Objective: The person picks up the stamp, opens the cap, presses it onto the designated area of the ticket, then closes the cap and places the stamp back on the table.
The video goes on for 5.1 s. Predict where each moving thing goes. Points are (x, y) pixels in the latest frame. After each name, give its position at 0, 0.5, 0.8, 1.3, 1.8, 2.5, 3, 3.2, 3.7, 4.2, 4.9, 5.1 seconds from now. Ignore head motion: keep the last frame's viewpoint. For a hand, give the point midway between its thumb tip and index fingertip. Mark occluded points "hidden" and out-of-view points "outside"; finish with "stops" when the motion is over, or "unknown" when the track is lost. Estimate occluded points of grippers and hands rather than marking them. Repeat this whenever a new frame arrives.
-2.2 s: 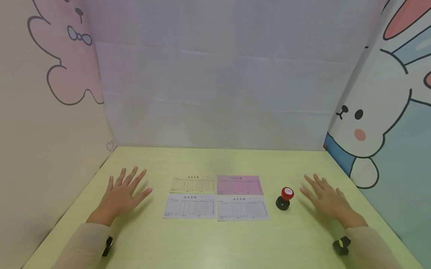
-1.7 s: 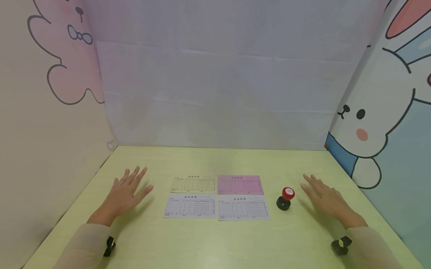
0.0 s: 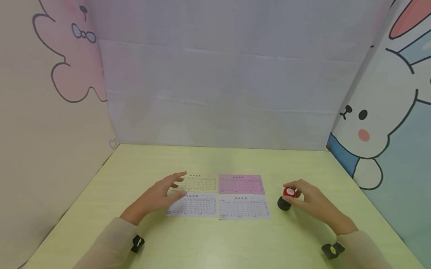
red-handled stamp: (287, 197) (284, 195) (280, 193) (269, 191) (259, 190) (248, 187) (242, 185) (240, 185) stops
round black stamp cap: (284, 205) (277, 203) (271, 200) (258, 195) (248, 192) (236, 188) (229, 186) (227, 185) (226, 183) stops
left hand: (186, 183) (193, 189) (197, 192) (204, 193) (214, 192) (223, 187) (226, 184) stops
right hand: (282, 193) (281, 190) (279, 188) (271, 188) (263, 189) (253, 187) (246, 185) (245, 185) (240, 181) stops

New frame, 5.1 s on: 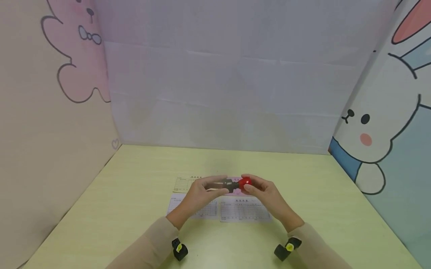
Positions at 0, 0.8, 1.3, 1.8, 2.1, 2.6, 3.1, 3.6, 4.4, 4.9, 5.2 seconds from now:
round black stamp cap: (226, 184) (218, 179) (206, 178) (185, 177) (174, 178) (162, 184) (156, 189) (149, 194) (147, 195) (149, 198) (149, 198)
left hand: (226, 184) (220, 181) (207, 179) (186, 176) (176, 177) (163, 183) (157, 189) (150, 195) (150, 193) (163, 181) (171, 178)

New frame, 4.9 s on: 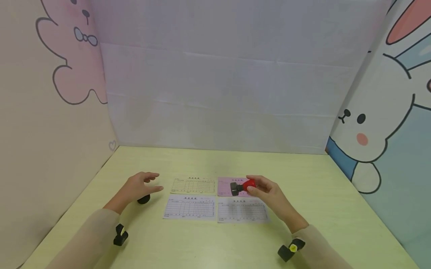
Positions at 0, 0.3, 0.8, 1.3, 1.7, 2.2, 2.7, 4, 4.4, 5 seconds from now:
red-handled stamp: (243, 187) (242, 187) (239, 187) (236, 187) (232, 186) (227, 184) (222, 183) (210, 181) (209, 183) (208, 183)
left hand: (160, 182) (168, 179) (176, 182) stops
right hand: (246, 183) (245, 184) (241, 184) (235, 183) (230, 183) (224, 181) (217, 179) (206, 175) (205, 176) (203, 178)

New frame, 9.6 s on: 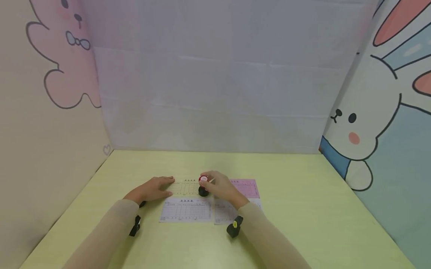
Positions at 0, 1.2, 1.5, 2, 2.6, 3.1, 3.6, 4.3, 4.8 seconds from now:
red-handled stamp: (203, 185) (216, 178) (221, 176) (231, 175) (240, 177) (247, 180) (253, 183) stops
left hand: (173, 186) (172, 186) (173, 184) (184, 180) (203, 181) (212, 186) (216, 187) stops
right hand: (199, 179) (213, 171) (218, 170) (227, 170) (238, 171) (244, 175) (250, 177) stops

